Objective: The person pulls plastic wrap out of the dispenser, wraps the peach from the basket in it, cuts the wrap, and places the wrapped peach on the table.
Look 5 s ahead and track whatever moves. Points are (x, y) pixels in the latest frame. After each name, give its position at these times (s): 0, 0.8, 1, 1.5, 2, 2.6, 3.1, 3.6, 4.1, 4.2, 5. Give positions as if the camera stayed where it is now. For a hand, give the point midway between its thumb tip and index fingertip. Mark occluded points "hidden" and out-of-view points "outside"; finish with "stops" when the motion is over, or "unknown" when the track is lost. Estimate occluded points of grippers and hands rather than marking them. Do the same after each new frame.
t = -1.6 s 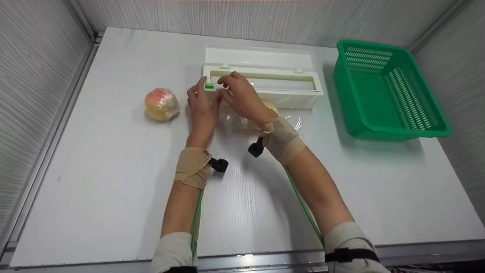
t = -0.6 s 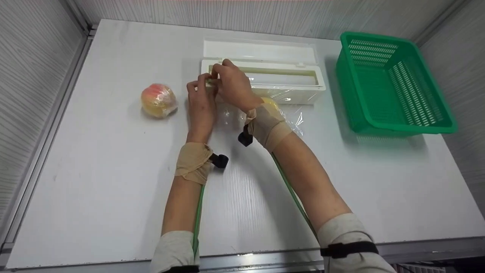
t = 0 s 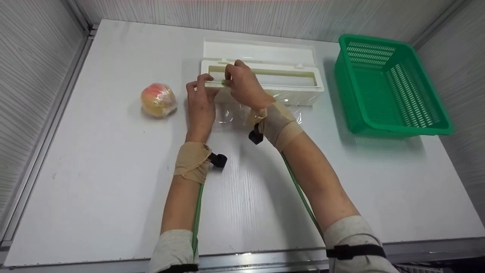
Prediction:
green slide cutter: (226, 83) (243, 83) (257, 84) (270, 84) (292, 86) (297, 85) (304, 86) (314, 87) (318, 87) stops
left hand: (212, 81) (212, 81) (212, 80) (212, 81) (212, 80) (212, 81) (212, 81) (212, 80) (212, 80) (212, 81) (258, 104)
right hand: (222, 79) (241, 80) (254, 80) (268, 80) (289, 82) (295, 80) (303, 82) (313, 82) (319, 82) (318, 82) (266, 103)

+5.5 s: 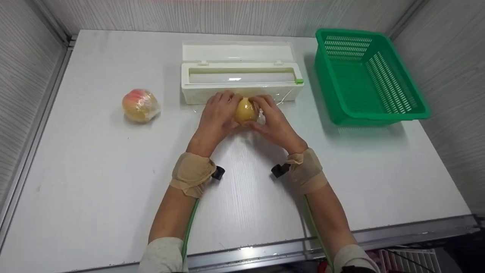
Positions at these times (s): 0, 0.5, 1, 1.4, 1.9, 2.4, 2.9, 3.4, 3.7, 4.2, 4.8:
yellow-pink peach: (245, 111) (245, 117) (244, 131) (243, 132) (251, 129) (257, 130) (253, 125) (244, 116) (251, 117) (254, 118) (258, 117)
clear plastic wrap sheet: (247, 112) (247, 117) (244, 132) (240, 135) (254, 133) (258, 133) (258, 128) (248, 116) (254, 116) (256, 119) (258, 120)
left hand: (238, 107) (238, 112) (240, 124) (236, 122) (254, 118) (267, 125) (255, 118) (246, 113) (253, 118) (258, 115) (264, 110)
right hand: (244, 108) (245, 108) (243, 113) (239, 121) (247, 110) (253, 111) (259, 108) (254, 106) (261, 102) (260, 102) (257, 100)

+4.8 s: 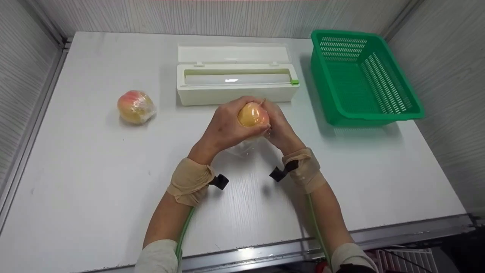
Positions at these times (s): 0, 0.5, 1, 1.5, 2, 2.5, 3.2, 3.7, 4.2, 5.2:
yellow-pink peach: (253, 118) (252, 118) (256, 105) (242, 103) (243, 105) (246, 110) (237, 109) (243, 104) (238, 108) hidden
clear plastic wrap sheet: (253, 121) (254, 119) (258, 105) (242, 105) (246, 105) (247, 110) (237, 110) (243, 104) (239, 108) hidden
left hand: (259, 111) (255, 107) (249, 93) (244, 90) (242, 93) (246, 100) (241, 96) (238, 89) (240, 93) unknown
right hand: (252, 101) (250, 99) (261, 86) (246, 89) (262, 80) (261, 91) (247, 96) (247, 90) (248, 92) unknown

